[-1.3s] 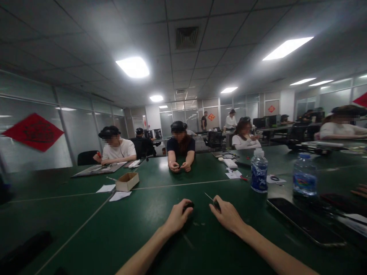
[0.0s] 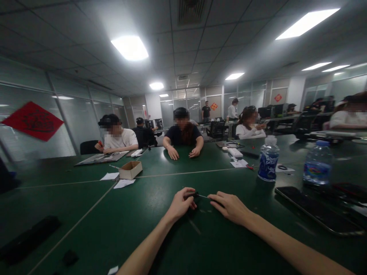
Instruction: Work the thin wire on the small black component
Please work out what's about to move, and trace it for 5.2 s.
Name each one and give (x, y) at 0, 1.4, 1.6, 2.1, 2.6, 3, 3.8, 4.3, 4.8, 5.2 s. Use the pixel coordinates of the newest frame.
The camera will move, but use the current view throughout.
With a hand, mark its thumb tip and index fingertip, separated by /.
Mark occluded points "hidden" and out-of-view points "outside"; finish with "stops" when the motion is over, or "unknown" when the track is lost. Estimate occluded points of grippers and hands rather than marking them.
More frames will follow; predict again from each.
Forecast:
left hand: (193, 198)/(195, 190) (201, 200)/(197, 199) (200, 199)/(197, 196) (198, 197)/(195, 195) (197, 195)/(193, 193) (198, 196)/(195, 193) (195, 195)/(195, 193) (194, 196)/(195, 192) (196, 197)/(196, 193) (198, 196)/(197, 194)

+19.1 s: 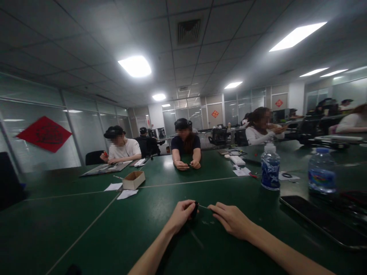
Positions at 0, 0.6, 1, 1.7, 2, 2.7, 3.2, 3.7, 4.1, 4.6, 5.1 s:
left hand: (197, 203)/(200, 207) (199, 206)/(201, 207) (197, 206)/(199, 208) (198, 204)/(200, 206) (198, 206)/(200, 206) (195, 202)/(198, 205) (194, 200)/(197, 204) (198, 204)/(196, 197) (198, 205)/(196, 198) stops

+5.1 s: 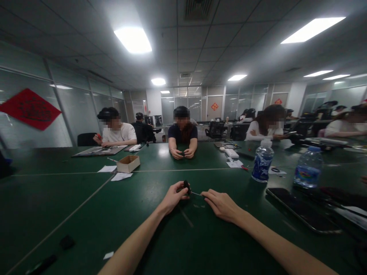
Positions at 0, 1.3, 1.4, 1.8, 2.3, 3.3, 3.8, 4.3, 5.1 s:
left hand: (189, 189)/(190, 185) (191, 191)/(193, 187) (192, 191)/(193, 188) (191, 191)/(192, 190) (192, 191)/(192, 189) (191, 193)/(191, 190) (191, 192)/(191, 191) (194, 196)/(194, 195) (192, 194)/(193, 190)

